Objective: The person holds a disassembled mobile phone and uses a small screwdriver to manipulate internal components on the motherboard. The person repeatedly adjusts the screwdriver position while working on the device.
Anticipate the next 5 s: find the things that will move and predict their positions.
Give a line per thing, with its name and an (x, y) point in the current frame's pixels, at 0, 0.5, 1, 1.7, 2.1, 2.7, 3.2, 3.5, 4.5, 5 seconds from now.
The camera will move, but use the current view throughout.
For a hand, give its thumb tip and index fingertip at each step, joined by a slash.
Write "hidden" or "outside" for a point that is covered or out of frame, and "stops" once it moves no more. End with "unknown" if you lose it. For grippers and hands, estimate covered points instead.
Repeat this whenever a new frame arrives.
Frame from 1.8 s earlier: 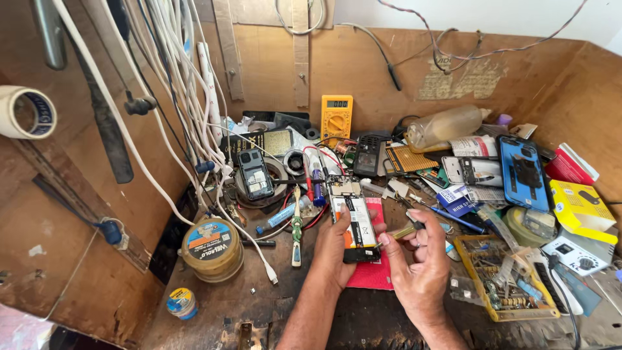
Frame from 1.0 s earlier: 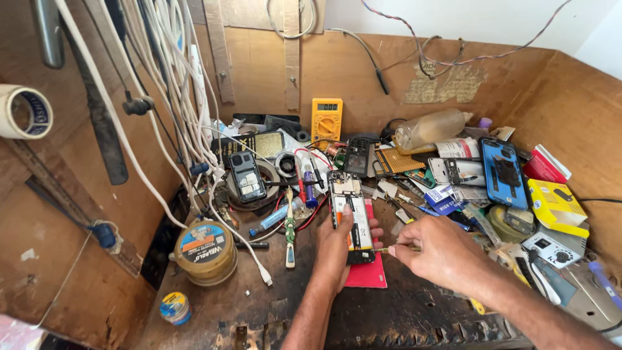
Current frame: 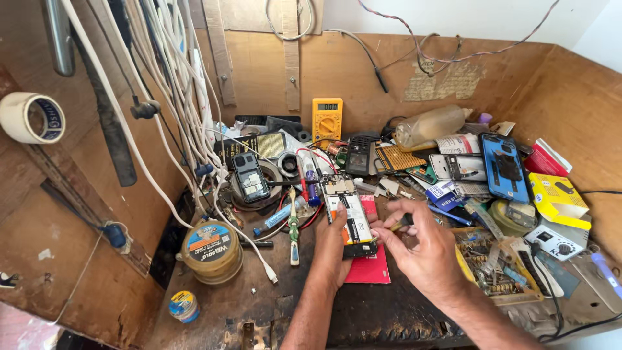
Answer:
left hand: (338, 206)/(358, 205) (332, 202)/(357, 203) (333, 199)/(357, 202) (317, 204)/(357, 203) stops
right hand: (376, 231)/(391, 206) (381, 225)/(396, 194) (382, 230)/(398, 194) (388, 221)/(390, 196) (386, 224)/(394, 192) (391, 217)/(399, 192) (383, 224)/(398, 194) (392, 219)/(400, 188) (393, 230)/(418, 197) (385, 234)/(407, 203)

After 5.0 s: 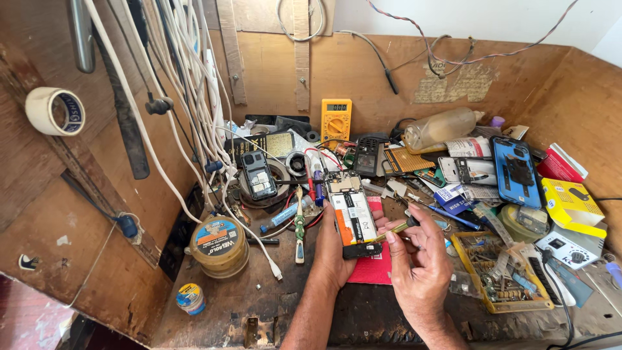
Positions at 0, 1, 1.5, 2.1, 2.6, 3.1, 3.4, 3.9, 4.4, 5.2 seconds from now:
small brass-colored screwdriver with black cap: (394, 231) (383, 234) (403, 238) (401, 248) (392, 229) (390, 224) (385, 225) (382, 226) (386, 226) (381, 222)
left hand: (325, 202)/(364, 199) (322, 207)/(358, 202) (326, 203)/(366, 203) (334, 204)/(372, 207) (324, 204)/(355, 201) (323, 205)/(360, 202) (321, 203)/(351, 198) (321, 202)/(355, 199) (321, 204)/(359, 201) (321, 202)/(355, 197)
right hand: (391, 235)/(413, 205) (375, 239)/(394, 212) (396, 240)/(408, 229) (389, 255)/(393, 253) (379, 238)/(371, 222) (380, 231)/(395, 203) (382, 234)/(396, 198) (380, 217)/(390, 193) (392, 222)/(398, 193) (379, 225)/(390, 193)

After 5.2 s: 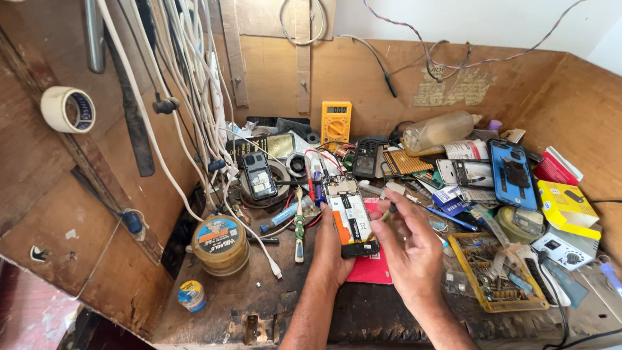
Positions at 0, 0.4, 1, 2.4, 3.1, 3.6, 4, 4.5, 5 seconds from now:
small brass-colored screwdriver with black cap: (380, 223) (384, 220) (384, 220) (372, 230) (400, 241) (388, 234) (378, 227) (370, 226) (371, 226)
left hand: (321, 203)/(355, 198) (321, 203)/(354, 199) (323, 204)/(356, 201) (324, 207)/(356, 203) (331, 204)/(370, 206) (333, 205)/(368, 208) (326, 206)/(354, 202) (323, 207)/(358, 203) (325, 208)/(351, 203)
right hand: (378, 226)/(389, 194) (378, 222)/(392, 192) (382, 227)/(396, 192) (362, 235)/(380, 206) (385, 248)/(396, 241) (381, 251)/(389, 248) (368, 234)/(363, 217) (365, 232)/(374, 202) (378, 224)/(382, 194)

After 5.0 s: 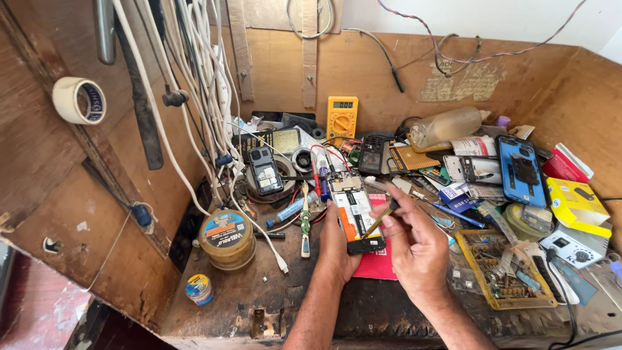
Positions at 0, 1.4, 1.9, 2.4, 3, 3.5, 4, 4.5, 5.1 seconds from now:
small brass-colored screwdriver with black cap: (377, 222) (376, 219) (379, 213) (402, 223) (401, 230) (394, 234) (399, 235) (398, 226) (390, 229)
right hand: (384, 220)/(388, 190) (383, 214)/(388, 183) (370, 225)/(386, 187) (404, 225)/(427, 190) (398, 235)/(420, 201) (380, 239)/(405, 209) (387, 247)/(412, 211) (387, 238)/(407, 200) (397, 224)/(402, 196)

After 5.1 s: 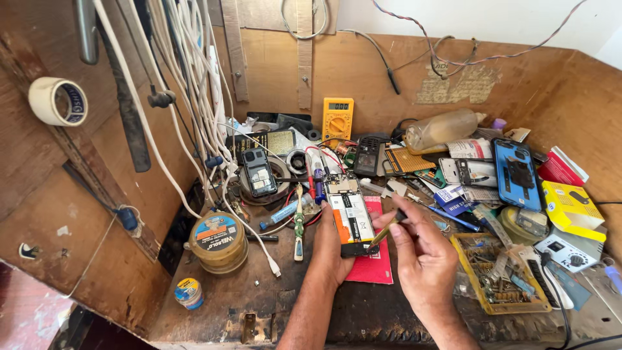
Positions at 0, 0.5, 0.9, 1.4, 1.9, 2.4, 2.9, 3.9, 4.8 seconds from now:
small brass-colored screwdriver with black cap: (384, 232) (386, 222) (387, 222) (393, 224) (413, 230) (411, 231) (408, 232) (398, 234) (400, 232)
right hand: (391, 226)/(396, 199) (380, 228)/(391, 201) (382, 223)/(391, 197) (386, 230)/(409, 190) (411, 232)/(442, 198) (408, 233)/(439, 200) (405, 234)/(433, 201) (387, 238)/(405, 209) (384, 237)/(410, 208)

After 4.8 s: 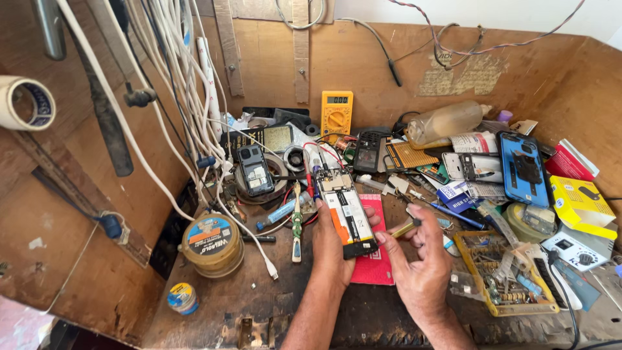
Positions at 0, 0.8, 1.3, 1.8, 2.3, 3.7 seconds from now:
disassembled smartphone with exposed battery: (347, 215) (348, 216) (349, 218) (355, 215) (360, 214) (347, 214)
small brass-colored screwdriver with black cap: (401, 230) (401, 232) (403, 232) (418, 248) (414, 252) (403, 226)
left hand: (317, 202)/(356, 197) (318, 202)/(354, 198) (319, 202)/(357, 198) (326, 201)/(363, 203) (334, 202)/(371, 207) (317, 203)/(355, 200)
right hand: (386, 235)/(412, 206) (387, 239)/(410, 207) (389, 240)/(415, 208) (410, 255)/(421, 249) (405, 259)/(404, 250) (395, 232)/(417, 192)

